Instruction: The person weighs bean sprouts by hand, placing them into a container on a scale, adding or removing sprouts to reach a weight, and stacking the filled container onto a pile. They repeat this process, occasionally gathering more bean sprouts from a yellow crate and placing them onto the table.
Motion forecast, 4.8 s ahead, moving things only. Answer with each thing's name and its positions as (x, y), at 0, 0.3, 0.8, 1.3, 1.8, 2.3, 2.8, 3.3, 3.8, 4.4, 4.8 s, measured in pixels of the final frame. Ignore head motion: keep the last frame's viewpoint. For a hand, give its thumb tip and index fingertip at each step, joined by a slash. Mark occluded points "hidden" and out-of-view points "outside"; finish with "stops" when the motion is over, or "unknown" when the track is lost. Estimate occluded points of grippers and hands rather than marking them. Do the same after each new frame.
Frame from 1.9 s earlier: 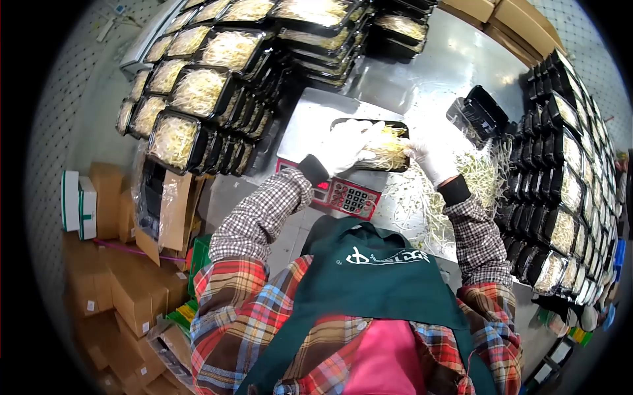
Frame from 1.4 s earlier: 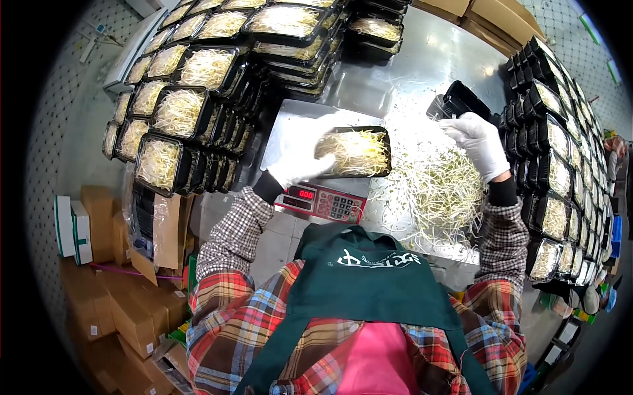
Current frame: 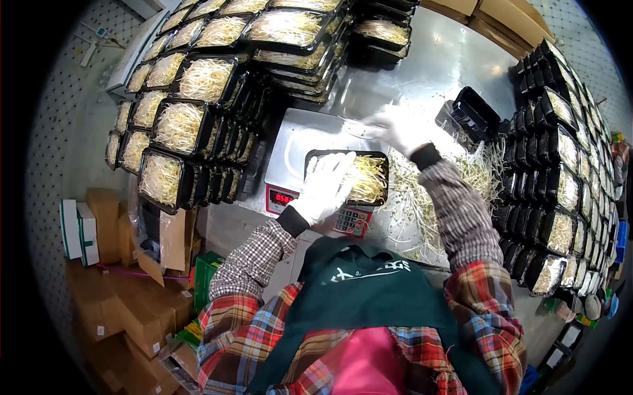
black plastic tray of bean sprouts: (346, 178) (344, 174) (349, 164) (347, 166) (347, 166) (347, 166) (350, 163) (348, 163) (347, 169) (341, 169) (341, 169)
clear plastic lid: (368, 95) (368, 95) (368, 95) (368, 95) (368, 102) (352, 173) (348, 167) (345, 166) (344, 170) (338, 168) (339, 166)
left hand: (349, 183)/(352, 154) (346, 181)/(348, 149) (352, 173)/(349, 140) (306, 167)/(288, 132) (257, 178)/(252, 156) (323, 186)/(325, 161) (314, 148)/(316, 138) (315, 142)/(316, 136) (312, 154)/(314, 154) (313, 185)/(326, 190) (342, 191)/(350, 201)
right hand: (369, 137)/(370, 122) (382, 146)/(382, 146) (353, 160)/(354, 136) (392, 94)/(396, 85) (396, 90)/(398, 85) (382, 169)/(380, 156) (380, 138)/(380, 140) (377, 138)/(374, 143) (383, 148)/(390, 141) (361, 153)/(379, 128) (320, 135)/(326, 123)

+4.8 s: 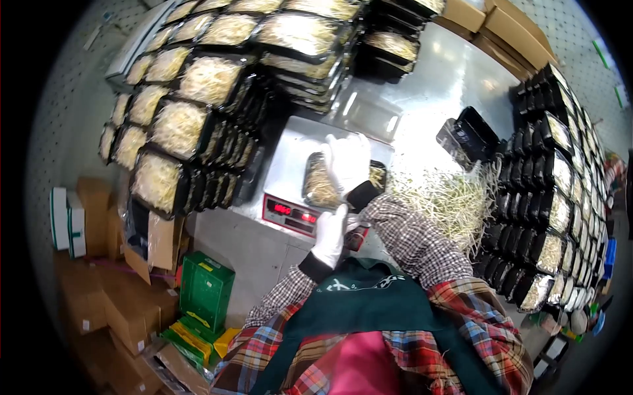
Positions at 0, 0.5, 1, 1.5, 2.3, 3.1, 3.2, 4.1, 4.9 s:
black plastic tray of bean sprouts: (342, 184) (390, 101) (396, 33) stops
clear plastic lid: (342, 182) (394, 98) (398, 31) stops
black plastic tray: (477, 131) (477, 131) (477, 135) (443, 101) (450, 86) (464, 126) stops
stack of black plastic trays: (475, 135) (475, 135) (476, 137) (442, 103) (449, 88) (462, 129) stops
handful of bean sprouts: (447, 204) (447, 204) (447, 204) (447, 204) (447, 204) (456, 219) (453, 223) (442, 230) (444, 224)
left hand: (343, 206)/(349, 216) (382, 121)/(382, 125) (417, 48)/(411, 58) (429, 92)/(430, 92) (436, 84)/(435, 88) (434, 214)/(446, 188) (431, 214)/(444, 194) (416, 238)/(433, 215) (413, 223)/(421, 211)
right hand: (324, 148)/(331, 136) (462, 166)/(468, 156) (488, 154)/(499, 160) (496, 151)/(500, 146) (420, 139)/(415, 128) (460, 215)/(474, 197) (460, 218)/(467, 207) (451, 235)/(452, 218) (458, 243)/(468, 221)

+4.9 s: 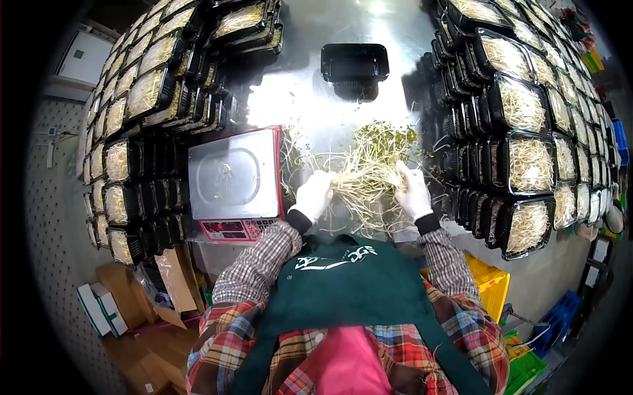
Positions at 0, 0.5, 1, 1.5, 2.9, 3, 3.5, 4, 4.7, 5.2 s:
handful of bean sprouts: (366, 180) (359, 195) (356, 198) (353, 201) (333, 175) (331, 176) (338, 193) (358, 191) (327, 193) (374, 147)
left hand: (331, 192)/(333, 176) (336, 206)/(334, 179) (335, 219)/(304, 187) (334, 208)/(329, 191) (325, 190)/(320, 174) (326, 186)/(331, 182) (327, 190)/(329, 178) (334, 189)/(337, 187) (321, 209)/(319, 202) (295, 103)/(295, 98)
right hand: (400, 193)/(400, 163) (370, 212)/(388, 178) (401, 217)/(439, 200) (362, 221)/(383, 193) (345, 185)/(339, 163) (337, 197)/(344, 151) (351, 207)/(341, 169) (383, 183)/(378, 170) (338, 216)/(329, 169) (376, 171)/(374, 146)

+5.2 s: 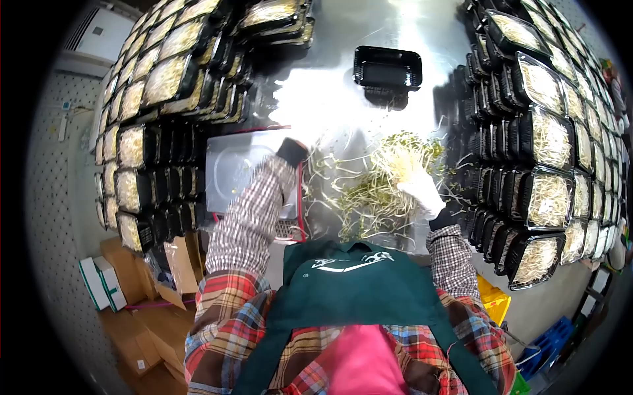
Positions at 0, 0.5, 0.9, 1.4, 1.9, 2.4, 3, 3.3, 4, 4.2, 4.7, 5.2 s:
black plastic tray: (388, 68) (386, 69) (392, 54) (392, 140) (346, 162) (217, 199) (202, 185) (213, 177) (235, 172) stops
handful of bean sprouts: (401, 161) (428, 167) (447, 162) (396, 117) (346, 162) (220, 200) (203, 185) (214, 180) (235, 179) stops
large bundle of bean sprouts: hidden hidden hidden hidden hidden hidden hidden hidden (448, 327) (448, 327) (444, 314) (437, 317)
left hand: (325, 106)/(325, 99) (357, 66)/(350, 63) (360, 36)/(351, 30) (357, 126)/(358, 100) (305, 174)/(304, 141) (200, 232)/(190, 207) (188, 219)/(178, 193) (195, 210)/(189, 183) (215, 159)/(193, 140) (407, 235)/(425, 214) (442, 321)/(432, 308) (443, 312)/(432, 309)
right hand: (400, 186)/(401, 159) (424, 185)/(422, 165) (443, 178)/(439, 151) (399, 144)/(399, 98) (386, 176)/(383, 147) (313, 131)/(317, 117) (336, 203)/(331, 200) (383, 208)/(380, 198) (410, 303)/(435, 305) (444, 330)/(466, 335) (467, 306)/(469, 309) (460, 309)/(453, 312)

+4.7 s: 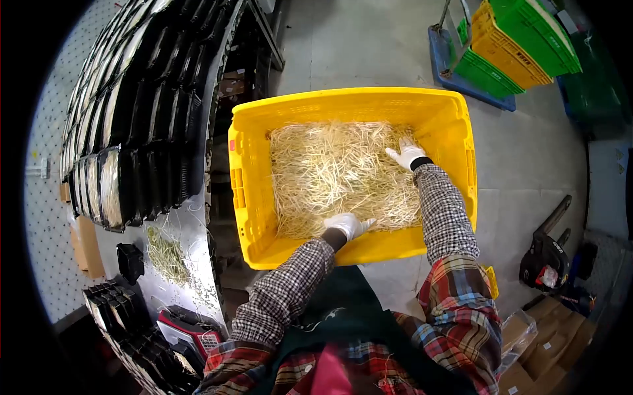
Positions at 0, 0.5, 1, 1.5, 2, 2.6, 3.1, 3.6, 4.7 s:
large bundle of bean sprouts: (386, 193) (391, 199) (395, 201) (397, 204) (394, 201) (399, 173) (357, 181) (166, 336) (160, 287)
left hand: (374, 218)/(351, 226) (366, 206)/(366, 215) (357, 196)/(367, 214) (354, 189)/(363, 214) (350, 189)/(371, 206) (363, 173)/(393, 170) (304, 194)/(355, 174) (167, 346)/(164, 334) (194, 304)/(161, 294)
right hand: (386, 149)/(402, 137) (384, 163)/(400, 164) (384, 168)/(390, 179) (384, 174)/(383, 186) (379, 181)/(375, 190) (397, 170)/(388, 175) (348, 170)/(352, 171) (155, 333)/(164, 324) (169, 297)/(156, 265)

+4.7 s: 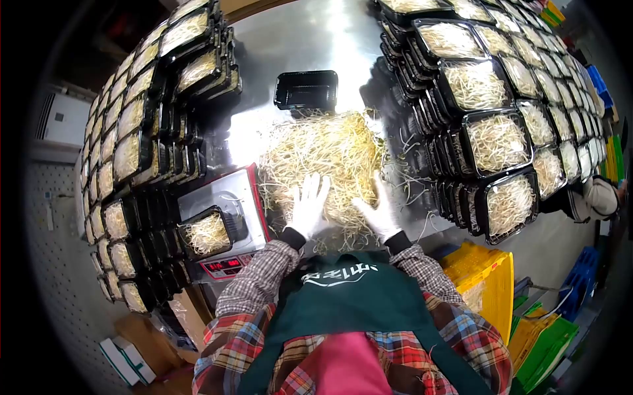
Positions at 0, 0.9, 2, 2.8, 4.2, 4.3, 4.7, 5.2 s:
large bundle of bean sprouts: (324, 170) (332, 165) (342, 164) (340, 165) (341, 171) (341, 168) (331, 165) (329, 164)
left hand: (333, 221)/(325, 177) (320, 148)/(312, 127) (318, 151)/(308, 127) (334, 167)/(322, 142) (331, 213)/(348, 184) (329, 208)/(347, 184) (333, 211)/(348, 184) (355, 203)/(354, 168)
right hand: (353, 201)/(377, 172) (345, 165)/(347, 154) (396, 127)/(416, 117) (409, 134)/(413, 131) (397, 187)/(390, 163) (398, 181)/(389, 170) (396, 154)/(388, 139) (391, 158)/(397, 136)

